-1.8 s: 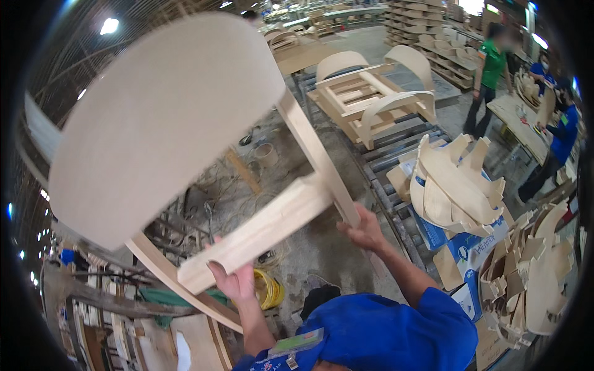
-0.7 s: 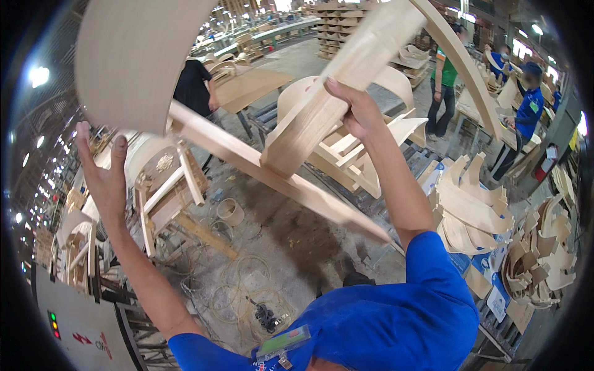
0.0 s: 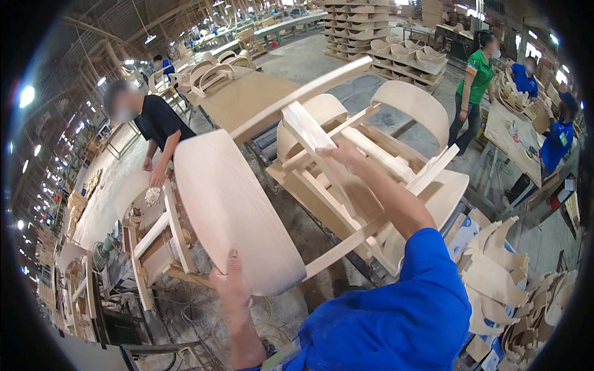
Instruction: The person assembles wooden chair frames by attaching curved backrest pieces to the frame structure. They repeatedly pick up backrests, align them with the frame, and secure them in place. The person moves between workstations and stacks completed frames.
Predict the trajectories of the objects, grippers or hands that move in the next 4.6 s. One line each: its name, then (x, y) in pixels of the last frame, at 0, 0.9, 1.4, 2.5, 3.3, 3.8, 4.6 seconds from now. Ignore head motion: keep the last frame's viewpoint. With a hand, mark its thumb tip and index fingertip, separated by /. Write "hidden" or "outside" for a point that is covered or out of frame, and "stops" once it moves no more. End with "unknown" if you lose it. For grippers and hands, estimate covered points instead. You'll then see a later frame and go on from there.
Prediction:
wooden chair frame with curved backrest: (329, 162) (339, 147) (342, 144) (382, 204) hidden hidden hidden
left hand: (232, 251)/(236, 245) (291, 214)/(294, 215) (300, 215)/(304, 219) (351, 333)/(358, 322) outside unknown
right hand: (316, 152)/(324, 148) (333, 170)/(336, 172) (337, 168)/(343, 171) (454, 324)/(458, 317) unknown

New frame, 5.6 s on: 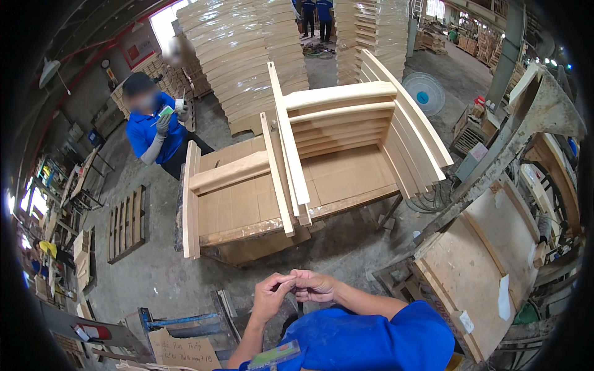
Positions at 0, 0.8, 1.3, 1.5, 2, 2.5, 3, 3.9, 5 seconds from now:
left hand: (292, 283)/(294, 279) (299, 276)/(301, 270) (291, 272)/(291, 271) (291, 275)/(290, 274) (289, 278)/(287, 278) (282, 281)/(280, 280) (286, 281)/(284, 283) (285, 277)/(283, 279) (280, 279)/(277, 282)
right hand: (296, 280)/(296, 282) (301, 272)/(302, 275) (298, 273)/(297, 270) (296, 276)/(294, 273) (294, 279)/(293, 275) (288, 281)/(287, 277) (288, 278)/(287, 280) (289, 276)/(289, 276) (284, 279)/(284, 277)

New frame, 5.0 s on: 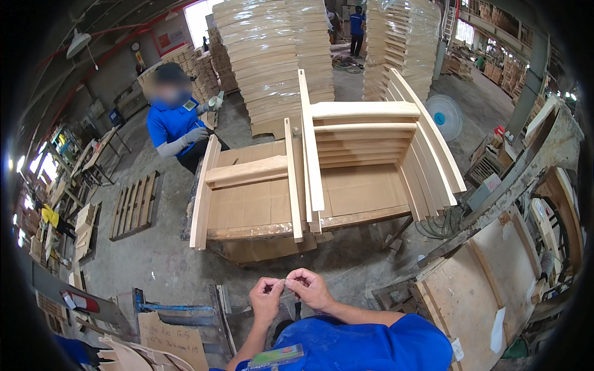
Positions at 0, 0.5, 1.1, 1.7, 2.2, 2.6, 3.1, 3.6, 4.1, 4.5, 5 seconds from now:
H-shaped wooden chair frame: (246, 171) (246, 171) (246, 171) (241, 171) (234, 195) (213, 194) (352, 309) outside (477, 359) (487, 362) hidden
left hand: (283, 282)/(280, 284) (286, 284)/(286, 288) (232, 260)/(233, 260) (206, 223)/(199, 219) (198, 252)/(198, 255) (183, 273)/(185, 275) (242, 288)/(240, 279) (351, 330)/(347, 325) (423, 328)/(419, 325) (430, 329)/(435, 310) outside/(472, 370)
right hand: (288, 282)/(287, 280) (290, 282)/(290, 286) (282, 235)/(282, 238) (296, 217)/(305, 212) (296, 258)/(305, 246) (305, 279)/(318, 259) (399, 357)/(411, 353) outside outside outside outside

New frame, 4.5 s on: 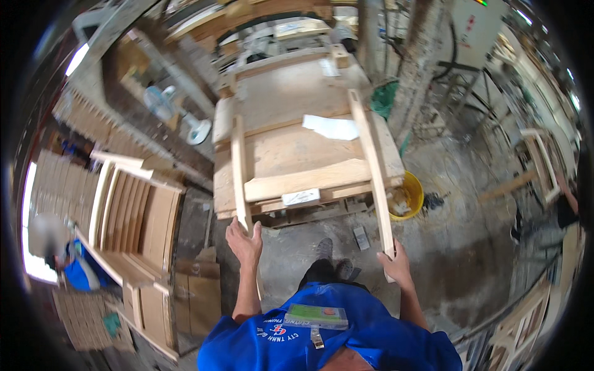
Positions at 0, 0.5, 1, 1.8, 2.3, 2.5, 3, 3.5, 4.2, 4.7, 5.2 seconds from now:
curved plywood backrest: hidden outside outside outside outside (460, 369) (545, 262) (515, 257) (409, 191) (312, 82) (317, 82)
left hand: (256, 224)/(234, 216) (356, 182)/(356, 175) (426, 242)/(425, 240) (434, 302)/(436, 297) outside (446, 367)/(465, 369) (515, 339)/(517, 324) (511, 320)/(512, 307) (302, 229)/(291, 204) (228, 120)/(220, 109) (223, 105)/(221, 98)
right hand: (379, 255)/(393, 239) (386, 311)/(396, 312) outside outside unknown

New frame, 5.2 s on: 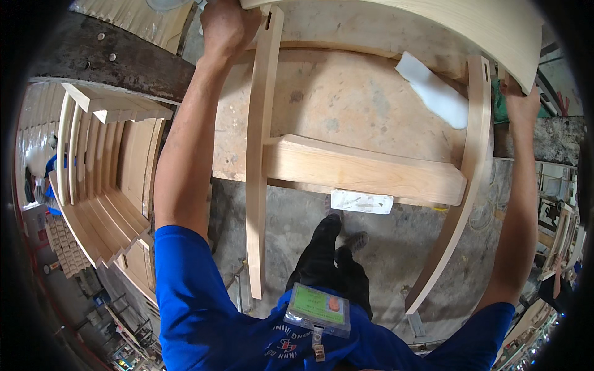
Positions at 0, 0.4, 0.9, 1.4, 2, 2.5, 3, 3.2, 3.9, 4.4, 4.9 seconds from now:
H-shaped wooden chair frame: (364, 170) (364, 170) (364, 170) (364, 171) (366, 170) (363, 167) (368, 173) (380, 168) (377, 186) (358, 144) (401, 80)
curved plywood backrest: (432, 14) (430, 24) (446, 29) (490, 46) (483, 32) (483, 34) (424, 23) (380, 2) outside outside hidden
left hand: outside (250, 3)/outside (260, 6)/outside (246, 10)/outside (250, 5)/outside outside (261, 8)/outside (256, 19)/outside outside (253, 259)/(262, 260) (268, 214)/(273, 218)
right hand: (506, 66)/(512, 73) (500, 74)/(503, 83) (500, 68)/(498, 73) (489, 72)/(498, 70) (492, 62)/(495, 72) (491, 68)/(491, 71) unknown

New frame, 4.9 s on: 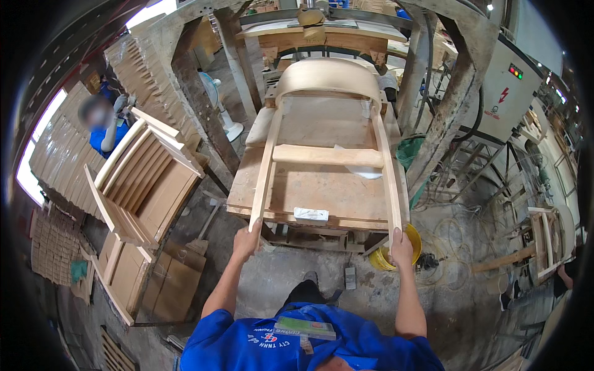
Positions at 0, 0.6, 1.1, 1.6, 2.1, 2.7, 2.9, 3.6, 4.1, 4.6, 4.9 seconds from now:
H-shaped wooden chair frame: (328, 156) (314, 152) (320, 135) stops
curved plywood backrest: (329, 78) (325, 72) (320, 65) (323, 66) (324, 69) (324, 71) (323, 73) (322, 77) (318, 76) (323, 76) (329, 79)
left hand: (257, 221)/(258, 236) (237, 197)/(238, 207) (253, 182)/(256, 192) (250, 182)/(254, 191) (249, 183)/(254, 191) (250, 184)/(255, 192) (251, 182)/(254, 192) stops
right hand: (397, 229)/(394, 237) (364, 227)/(369, 225) (379, 193)/(381, 196) (378, 196)/(380, 198) (378, 195)/(380, 196) (378, 195)/(380, 196) (378, 195)/(381, 197) (380, 193)/(383, 197) (378, 196)/(381, 200) (378, 193)/(375, 206) (377, 193)/(374, 203)

